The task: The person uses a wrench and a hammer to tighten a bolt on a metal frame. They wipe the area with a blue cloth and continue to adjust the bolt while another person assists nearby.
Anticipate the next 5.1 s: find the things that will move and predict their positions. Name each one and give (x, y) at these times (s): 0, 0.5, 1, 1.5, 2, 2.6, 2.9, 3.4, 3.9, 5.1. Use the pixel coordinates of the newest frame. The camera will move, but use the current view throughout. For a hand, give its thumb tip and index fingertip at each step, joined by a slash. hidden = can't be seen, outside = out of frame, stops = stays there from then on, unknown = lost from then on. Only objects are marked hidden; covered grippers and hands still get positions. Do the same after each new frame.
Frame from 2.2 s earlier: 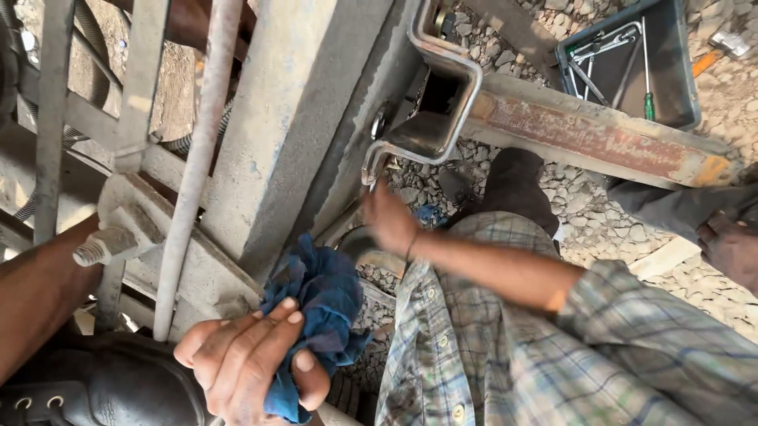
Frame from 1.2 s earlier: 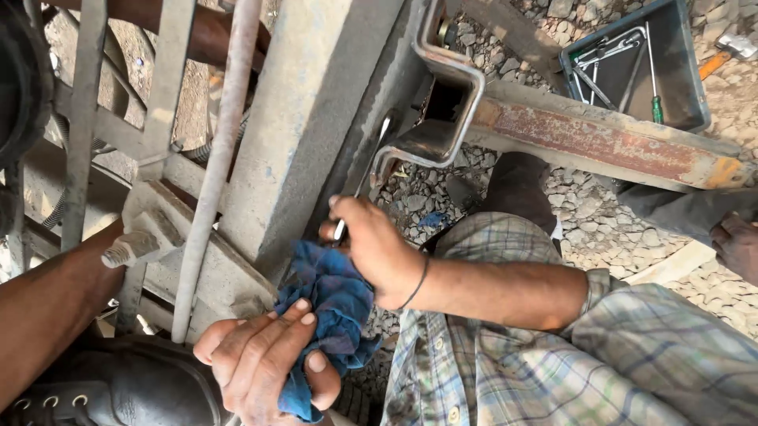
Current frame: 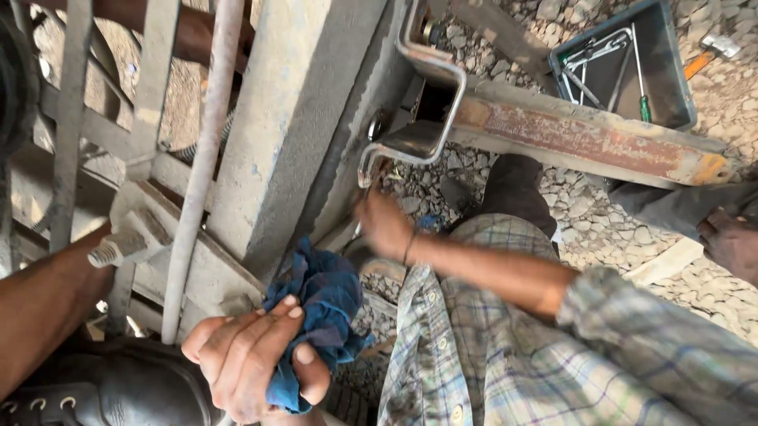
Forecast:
silver open-end wrench: (368, 178) (377, 152) (374, 152) (372, 149) (375, 148) (364, 171) (354, 191) (343, 195) (360, 186) (372, 158)
right hand: (353, 200)/(358, 206) (354, 190)/(366, 195) (355, 184)/(364, 188) (352, 183)/(364, 190) (354, 191)/(366, 189) (355, 191)/(359, 196) (335, 216)/(332, 213) (342, 198)/(336, 214) (347, 191)/(353, 200) (360, 199)/(375, 192)

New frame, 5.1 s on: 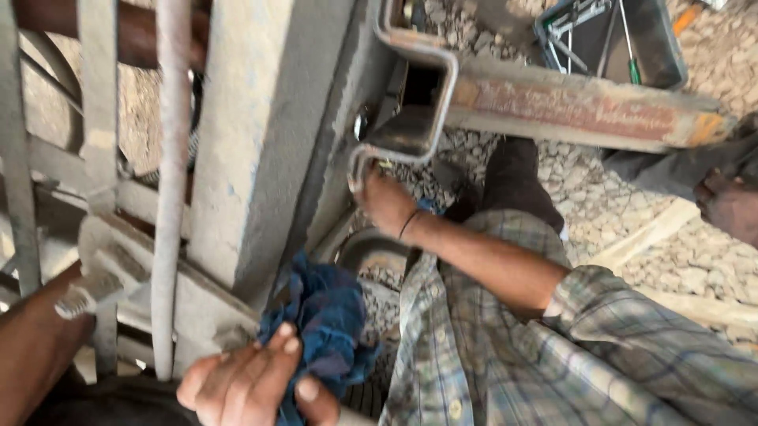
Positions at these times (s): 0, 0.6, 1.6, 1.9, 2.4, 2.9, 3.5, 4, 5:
silver open-end wrench: (359, 148) (334, 187) (352, 141) (348, 166) (336, 149) (371, 172) (371, 125) (367, 176) (381, 106)
blue cloth: (322, 331) (317, 324) (313, 327) (315, 317) (317, 297) (321, 327) (319, 326) (327, 329) (340, 307)
left hand: (307, 354)/(294, 336) (303, 348)/(291, 320) (292, 346)/(276, 319) (299, 333)/(281, 307) (308, 317)/(291, 299) (303, 350)/(289, 331) (311, 318)/(293, 306) (308, 332)/(293, 311) (352, 291)/(310, 277)
right hand: (351, 192)/(365, 183) (320, 183)/(314, 193) (350, 180)/(359, 176) (341, 183)/(341, 185) (324, 138)/(328, 155) (363, 210)/(367, 210) (348, 152)/(349, 169) (349, 196)/(347, 204) (345, 162)/(348, 162)

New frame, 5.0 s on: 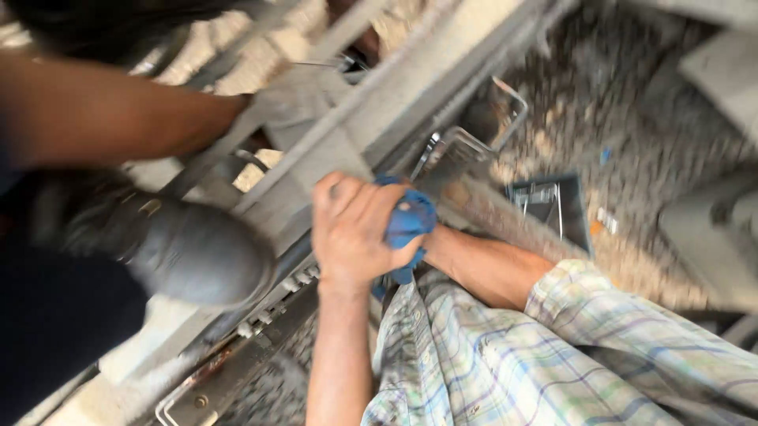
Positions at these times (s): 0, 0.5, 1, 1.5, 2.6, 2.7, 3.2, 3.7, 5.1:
silver open-end wrench: (420, 166) (416, 172) (410, 179) (401, 208) hidden hidden (435, 144) (416, 167) (416, 180)
blue cloth: (405, 227) (414, 202) (403, 221) (388, 238) (429, 215) (432, 211) (418, 220) (404, 222) (405, 228)
left hand: (417, 221)/(402, 192) (426, 184)/(404, 162) (395, 225)/(387, 204) (373, 253)/(363, 239) (449, 202)/(421, 179) (448, 207)/(423, 175) (431, 216)/(416, 183) (406, 213)/(397, 196) (395, 228)/(396, 214)
right hand: (376, 192)/(376, 195) (353, 186)/(341, 175) (380, 230)/(379, 222) (387, 212)/(381, 227) (397, 172)/(389, 182) (397, 168)/(388, 179) (399, 172)/(390, 183) (394, 180)/(383, 190) (392, 190)/(395, 187)

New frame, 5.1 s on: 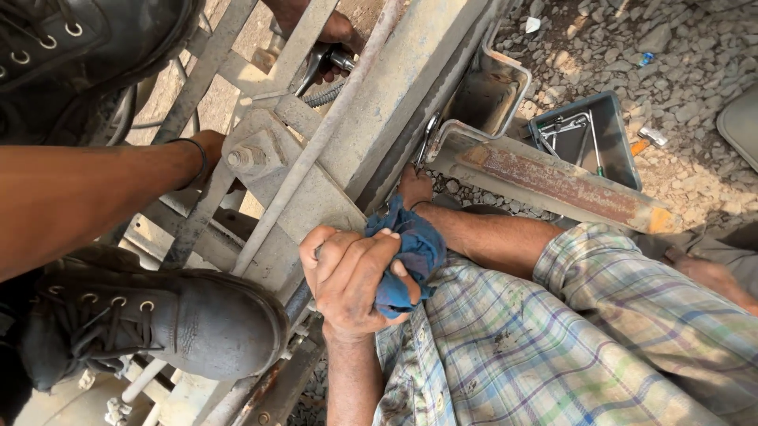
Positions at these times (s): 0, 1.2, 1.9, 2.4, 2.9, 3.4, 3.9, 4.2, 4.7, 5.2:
silver open-end wrench: (423, 151) (422, 146) (423, 150) (423, 149) (422, 151) (418, 185) (519, 199) (520, 168) (520, 120) (643, 17)
blue cloth: (407, 254) (406, 252) (406, 253) (406, 252) (404, 254) (404, 258) (402, 273) (385, 269) (370, 271) (383, 252)
left hand: (396, 256)/(395, 241) (401, 248)/(395, 233) (398, 253)/(395, 237) (395, 252)/(393, 238) (393, 259)/(393, 241) (394, 264)/(397, 247) (389, 277)/(391, 263) (365, 278)/(358, 256) (348, 285)/(340, 268) (369, 268)/(362, 250)
right hand: (399, 169)/(402, 164) (396, 162)/(397, 163) (395, 166)/(397, 170) (397, 166)/(399, 171) (405, 161)/(397, 175) (403, 204)/(406, 220) (500, 213)/(500, 221) (509, 181)/(503, 192) (526, 139)/(514, 143) (647, 64)/(642, 37)

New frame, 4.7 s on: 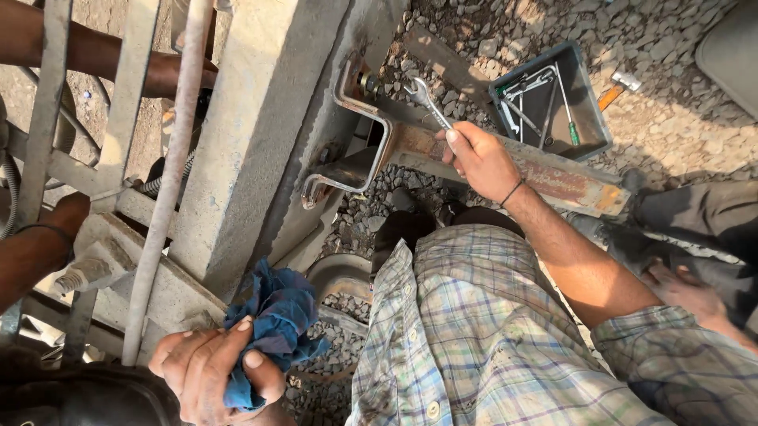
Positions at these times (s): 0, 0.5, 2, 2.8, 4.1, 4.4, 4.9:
silver open-end wrench: (441, 118) (492, 43) (88, 109) (59, 163) (64, 183) stops
blue cloth: (275, 325) (290, 301) (284, 307) (287, 303) (271, 328) stops
left hand: (249, 347)/(241, 329) (276, 319)/(267, 303) (283, 301)/(262, 290) (303, 299)/(264, 283) (260, 325)/(253, 311) stops
right hand: (453, 136)/(443, 138) (519, 82)/(511, 50) (134, 76)/(93, 60) (105, 127)/(69, 109) (293, 308)/(278, 303) (299, 309)/(287, 302) (300, 312)/(288, 306)

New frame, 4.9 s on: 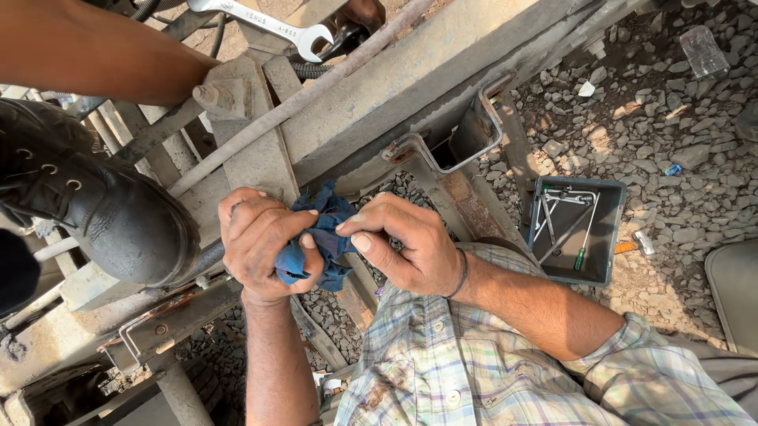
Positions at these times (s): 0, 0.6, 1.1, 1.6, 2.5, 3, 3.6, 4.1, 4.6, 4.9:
blue cloth: (317, 239) (321, 236) (322, 238) (320, 238) (318, 238) (322, 239) (327, 236) (331, 239) stops
left hand: (309, 232)/(312, 216) (306, 230)/(313, 216) (309, 231)/(316, 218) (307, 232)/(313, 221) (303, 233)/(311, 220) (307, 231)/(312, 219) (321, 226)/(320, 214) (324, 226)/(323, 212) (347, 236)/(328, 203) (348, 239)/(327, 208)
right hand: (358, 239)/(346, 230) (368, 228)/(355, 219) (367, 224)/(354, 217) (367, 227)/(356, 220) (367, 227)/(357, 220) (368, 225)/(358, 218) (384, 209)/(375, 202) (387, 205)/(377, 200) (393, 197)/(382, 193) (395, 198)/(384, 193)

